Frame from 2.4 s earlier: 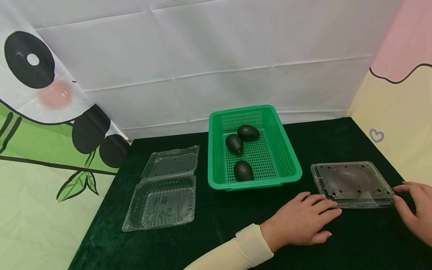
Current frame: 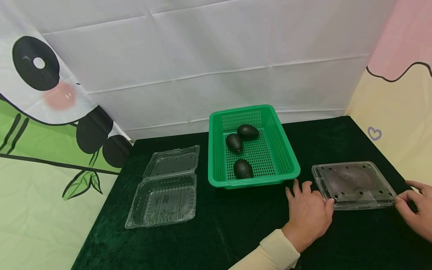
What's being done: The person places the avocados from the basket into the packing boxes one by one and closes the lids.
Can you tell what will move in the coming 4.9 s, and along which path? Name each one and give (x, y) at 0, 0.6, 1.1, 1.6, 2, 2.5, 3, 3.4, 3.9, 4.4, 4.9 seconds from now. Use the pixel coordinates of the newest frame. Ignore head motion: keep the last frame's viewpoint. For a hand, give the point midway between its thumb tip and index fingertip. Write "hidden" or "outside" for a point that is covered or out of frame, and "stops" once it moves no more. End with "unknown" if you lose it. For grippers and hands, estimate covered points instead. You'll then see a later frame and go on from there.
left hand: (318, 198) (320, 201) (320, 201) (319, 202) (309, 202) (294, 195) (260, 163) (243, 146) (236, 144) unknown
right hand: (392, 201) (393, 202) (392, 202) (399, 183) (375, 168) (341, 153) (311, 144) (291, 136) (280, 134) unknown

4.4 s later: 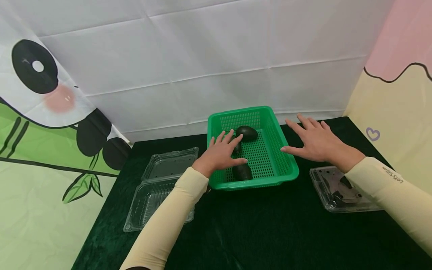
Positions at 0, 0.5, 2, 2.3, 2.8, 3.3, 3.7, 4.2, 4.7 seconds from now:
dark green avocado: (242, 172) (242, 172) (241, 166) (235, 157) (198, 157) (164, 170) (153, 180) (155, 189) (156, 191)

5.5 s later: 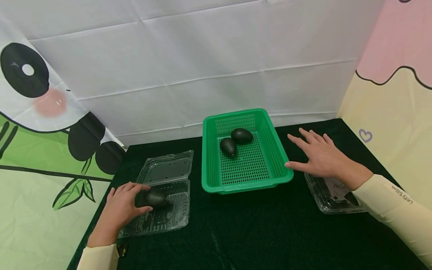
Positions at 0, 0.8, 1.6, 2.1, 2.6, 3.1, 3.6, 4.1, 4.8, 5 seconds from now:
dark green avocado: (228, 148) (228, 148) (228, 148) (228, 148) (228, 148) (228, 148) (232, 148) (234, 148) (239, 147) (239, 145)
left hand: (146, 198) (169, 168) (213, 149) (225, 146) (235, 140) (234, 146) (228, 148) (228, 147) (234, 148) (235, 145)

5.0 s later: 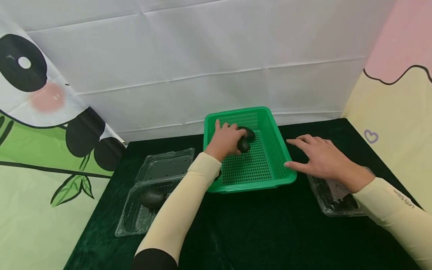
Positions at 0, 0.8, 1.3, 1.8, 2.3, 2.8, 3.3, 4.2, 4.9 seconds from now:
dark green avocado: (242, 145) (217, 143) (187, 155) (171, 173) (169, 187) (170, 193) (170, 200) stops
left hand: (237, 144) (215, 143) (186, 155) (171, 172) (171, 185) (171, 191) (172, 191) (184, 169) (212, 138)

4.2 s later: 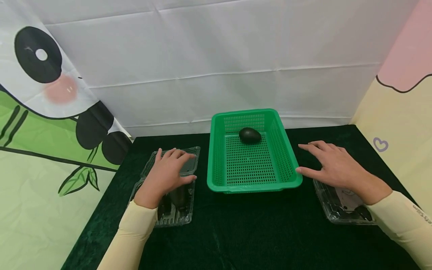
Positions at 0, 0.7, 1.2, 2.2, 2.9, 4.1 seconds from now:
left hand: (190, 166) (220, 137) (241, 126) (253, 129) (250, 135) unknown

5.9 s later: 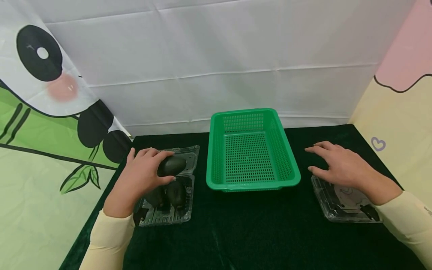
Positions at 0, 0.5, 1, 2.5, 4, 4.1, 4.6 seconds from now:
dark green avocado: (172, 166) (154, 183) (152, 194) (155, 211) stops
left hand: (169, 165) (152, 183) (149, 195) (147, 202) (143, 165) stops

